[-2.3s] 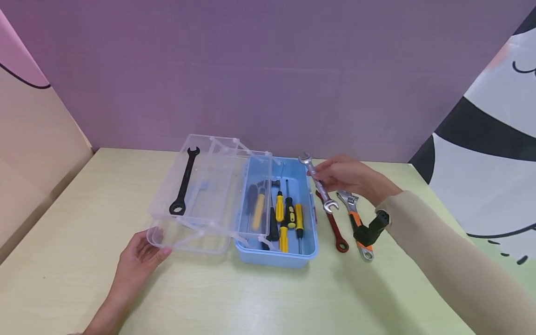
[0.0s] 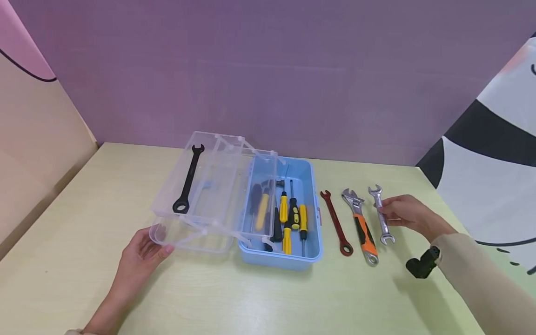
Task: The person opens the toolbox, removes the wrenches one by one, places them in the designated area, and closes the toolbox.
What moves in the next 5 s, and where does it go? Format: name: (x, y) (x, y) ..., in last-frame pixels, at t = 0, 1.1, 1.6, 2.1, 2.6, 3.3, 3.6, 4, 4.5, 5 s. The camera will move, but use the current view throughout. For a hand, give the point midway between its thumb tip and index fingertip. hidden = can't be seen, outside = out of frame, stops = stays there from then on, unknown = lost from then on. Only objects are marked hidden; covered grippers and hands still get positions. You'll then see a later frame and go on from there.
silver open-end wrench: (381, 215) hidden hidden (384, 226) stops

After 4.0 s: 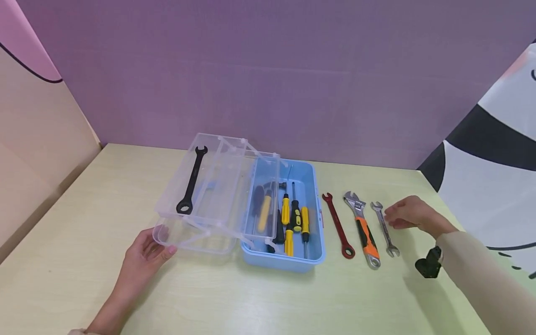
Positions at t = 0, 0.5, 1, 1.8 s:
right hand: (390, 214) (386, 202) (376, 189) unknown

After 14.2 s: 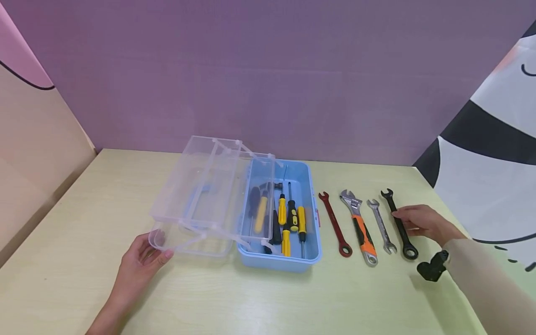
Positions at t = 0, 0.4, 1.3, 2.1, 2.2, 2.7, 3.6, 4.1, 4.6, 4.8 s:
right hand: (397, 214) (396, 215) (397, 216) (390, 202) (385, 202) (365, 207) (341, 213) (331, 214) (336, 211) (338, 210)

